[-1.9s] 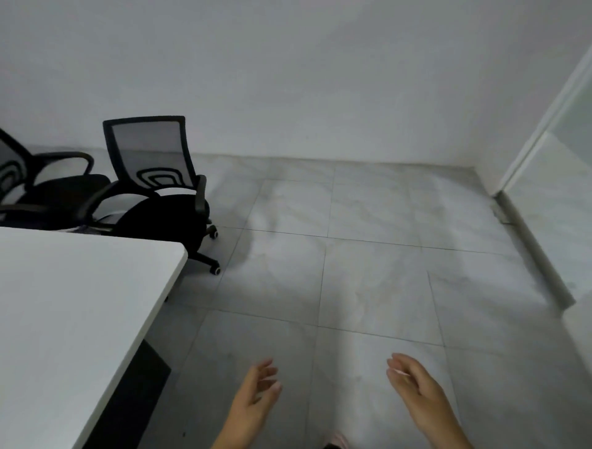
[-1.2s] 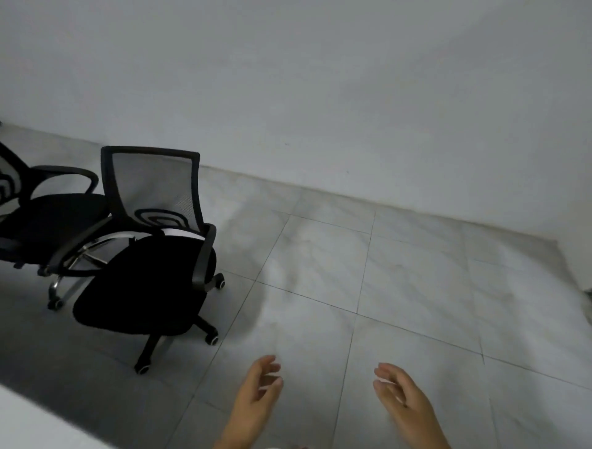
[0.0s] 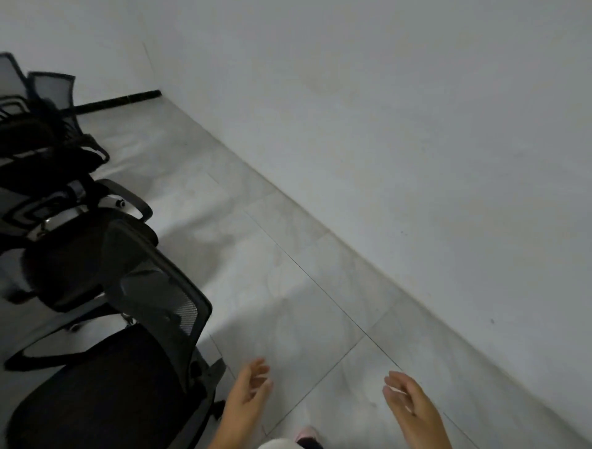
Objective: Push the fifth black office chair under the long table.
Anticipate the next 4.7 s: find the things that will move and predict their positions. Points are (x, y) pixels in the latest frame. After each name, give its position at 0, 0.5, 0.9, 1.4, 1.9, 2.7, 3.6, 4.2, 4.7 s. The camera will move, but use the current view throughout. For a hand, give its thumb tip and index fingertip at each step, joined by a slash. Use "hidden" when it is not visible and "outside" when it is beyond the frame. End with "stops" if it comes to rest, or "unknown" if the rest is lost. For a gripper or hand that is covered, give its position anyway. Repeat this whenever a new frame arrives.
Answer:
black mesh office chair: (125, 356) (125, 356) (125, 356) (144, 354) (130, 352) (68, 371) outside outside outside
left hand: (274, 377)/(268, 363) (258, 259)/(251, 253) (190, 223)/(179, 219) (167, 257)/(147, 272) (173, 257)/(179, 272) (108, 304)/(115, 330) outside outside outside
right hand: (383, 393)/(384, 378) (302, 245)/(309, 236) (231, 188)/(226, 184) (158, 240)/(150, 238) (135, 242)/(143, 239) (92, 278)/(104, 270) outside outside outside

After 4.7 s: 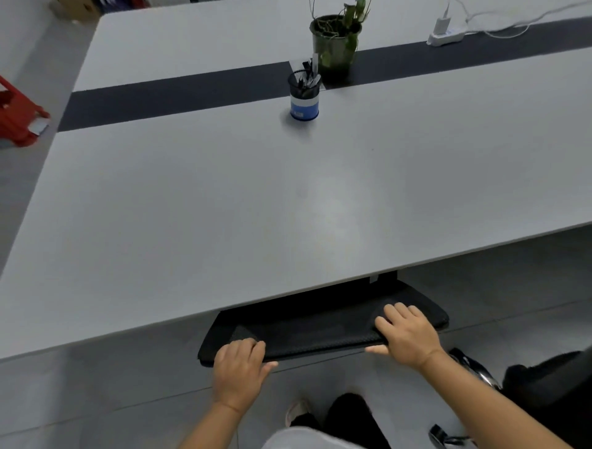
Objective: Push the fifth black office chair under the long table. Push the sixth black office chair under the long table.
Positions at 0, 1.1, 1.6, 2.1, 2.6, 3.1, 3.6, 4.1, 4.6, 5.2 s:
black mesh office chair: (319, 322) (409, 312) stops
black mesh office chair with chrome base: (550, 393) (550, 393) (550, 393) (550, 393) (550, 393) (550, 393) (550, 393) (550, 393) (550, 393) (524, 413)
left hand: (272, 348)/(257, 344) outside outside unknown
right hand: (359, 335)/(388, 322) outside outside unknown

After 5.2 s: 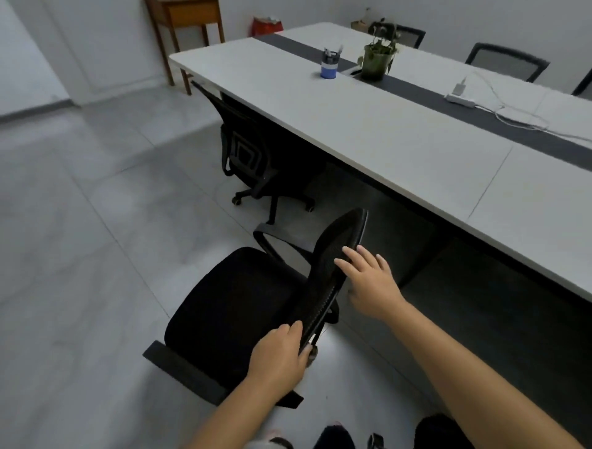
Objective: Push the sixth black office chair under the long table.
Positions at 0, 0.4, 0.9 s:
black mesh office chair with chrome base: (268, 310) (263, 318) (259, 325)
left hand: (311, 334)/(304, 316) (266, 355)/(251, 358) (218, 343)/(203, 345)
right hand: (348, 286)/(334, 253) (310, 320)/(328, 309) (261, 356)/(286, 352)

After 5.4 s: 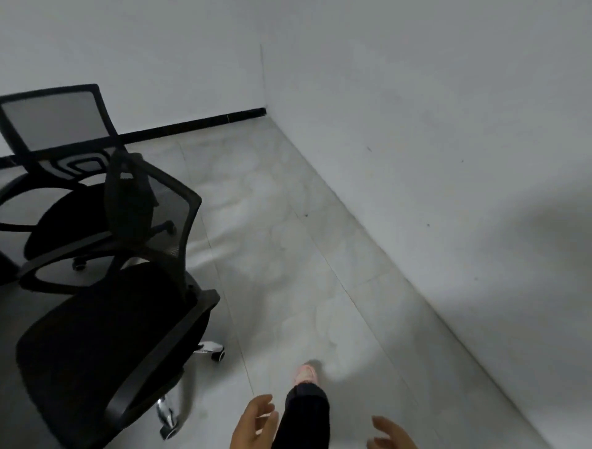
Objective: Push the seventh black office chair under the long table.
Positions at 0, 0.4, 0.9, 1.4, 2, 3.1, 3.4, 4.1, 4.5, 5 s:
black mesh office chair with chrome base: (125, 315) (125, 315) (125, 315) (125, 315) (143, 288) (67, 322) (14, 356) outside outside outside
left hand: (279, 417)/(282, 405) (287, 226)/(288, 215) (246, 168)/(243, 162) (185, 161)/(179, 151) (144, 170)/(148, 185) (80, 223)/(97, 249) (17, 276)/(33, 309) outside outside outside
right hand: (373, 443)/(370, 419) (342, 234)/(342, 218) (282, 142)/(288, 148) (217, 155)/(201, 145) (132, 160)/(136, 176) (69, 205)/(75, 206) (20, 244)/(38, 238) outside outside outside

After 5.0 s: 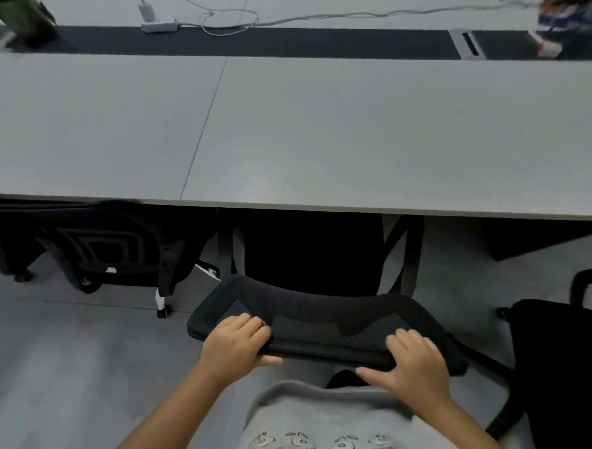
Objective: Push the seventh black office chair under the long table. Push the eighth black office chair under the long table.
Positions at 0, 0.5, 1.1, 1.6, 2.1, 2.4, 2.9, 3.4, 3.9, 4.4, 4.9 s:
black mesh office chair with chrome base: (319, 296) (318, 265) (325, 246) (320, 248) (356, 244) stops
left hand: (285, 351)/(262, 331) (294, 287)/(267, 281) (309, 239)/(281, 235) (308, 245)/(282, 245) (389, 411)/(404, 402) outside outside outside outside outside outside
right hand: (358, 353)/(396, 362) (357, 287)/(390, 297) (366, 235)/(397, 247) (365, 253)/(396, 257) outside outside unknown

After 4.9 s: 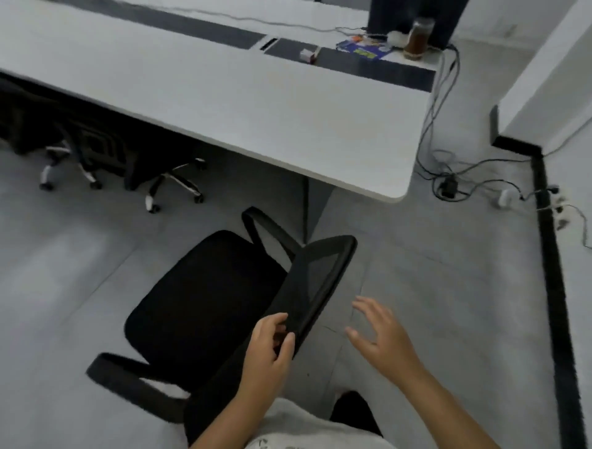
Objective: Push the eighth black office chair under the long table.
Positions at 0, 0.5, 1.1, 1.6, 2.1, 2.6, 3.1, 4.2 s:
black mesh office chair: (236, 319) (244, 316) (231, 306) (210, 269) (215, 232) (219, 218) (224, 194) (226, 193)
left hand: (289, 328)/(289, 311) (272, 376)/(263, 385) (211, 367)/(205, 384) (111, 297)/(127, 308) (108, 212)/(114, 228) (124, 166)/(117, 176) (148, 122)/(142, 131) (147, 115)/(154, 137)
right hand: (341, 324)/(348, 303) (306, 310)/(317, 295) (262, 323)/(293, 312) (174, 284)/(220, 289) (149, 215)/(186, 235) (157, 172)/(182, 195) (172, 129)/(197, 152) (174, 134)/(196, 152)

